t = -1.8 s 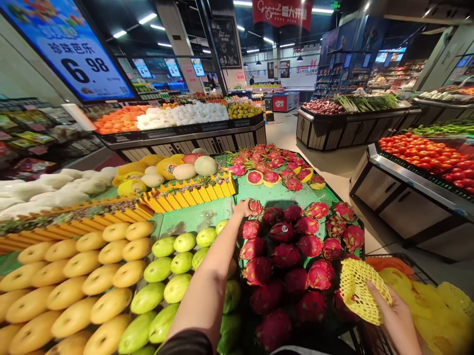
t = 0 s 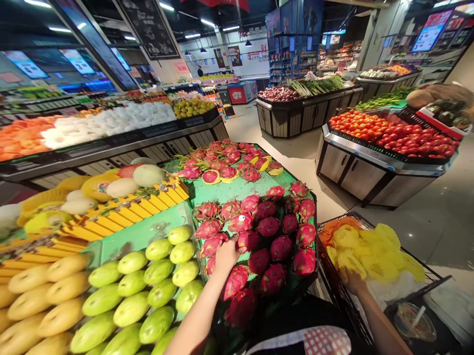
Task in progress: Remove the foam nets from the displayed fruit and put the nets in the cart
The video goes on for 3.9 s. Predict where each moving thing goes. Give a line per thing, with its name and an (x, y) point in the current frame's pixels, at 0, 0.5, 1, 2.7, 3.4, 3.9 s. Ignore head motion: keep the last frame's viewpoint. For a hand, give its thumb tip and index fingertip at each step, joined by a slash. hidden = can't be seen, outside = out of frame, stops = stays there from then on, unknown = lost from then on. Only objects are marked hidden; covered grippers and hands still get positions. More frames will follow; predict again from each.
yellow foam net: (228, 176) (228, 176) (228, 176) (228, 183) (244, 241) (163, 265)
left hand: (241, 248)/(239, 237) (240, 249)/(238, 236) (242, 249)/(240, 234) (246, 244)/(242, 232) (233, 248)/(238, 245) (151, 291)/(158, 288)

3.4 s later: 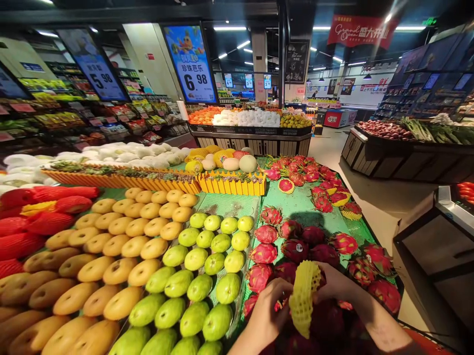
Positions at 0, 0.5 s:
yellow foam net: (304, 294) (232, 257)
left hand: (291, 294)/(294, 291) (217, 276)/(220, 276)
right hand: (313, 306)/(299, 276) (292, 214)/(294, 203)

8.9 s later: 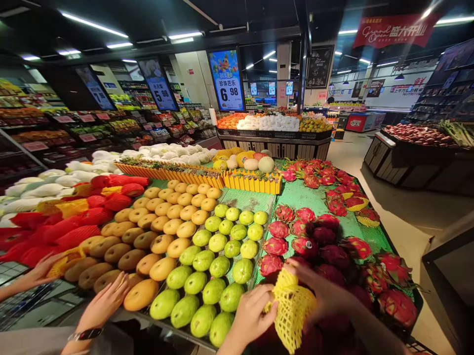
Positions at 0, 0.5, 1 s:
yellow foam net: (292, 308) (334, 316) (335, 323)
left hand: (271, 298)/(273, 305) (280, 300)/(287, 299) (281, 308)/(286, 305)
right hand: (304, 334)/(286, 268) (341, 321)/(329, 292) (341, 328)/(339, 313)

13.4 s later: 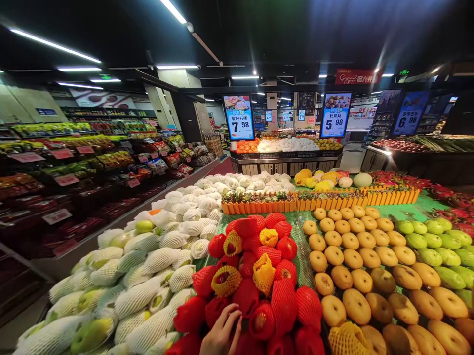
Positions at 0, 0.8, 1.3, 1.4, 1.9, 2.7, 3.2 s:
left hand: (236, 321)/(242, 313) (187, 317)/(196, 309) (218, 300)/(230, 287) (218, 302)/(228, 294) (211, 292)/(214, 291) (228, 288)/(220, 276) (228, 289)/(220, 278)

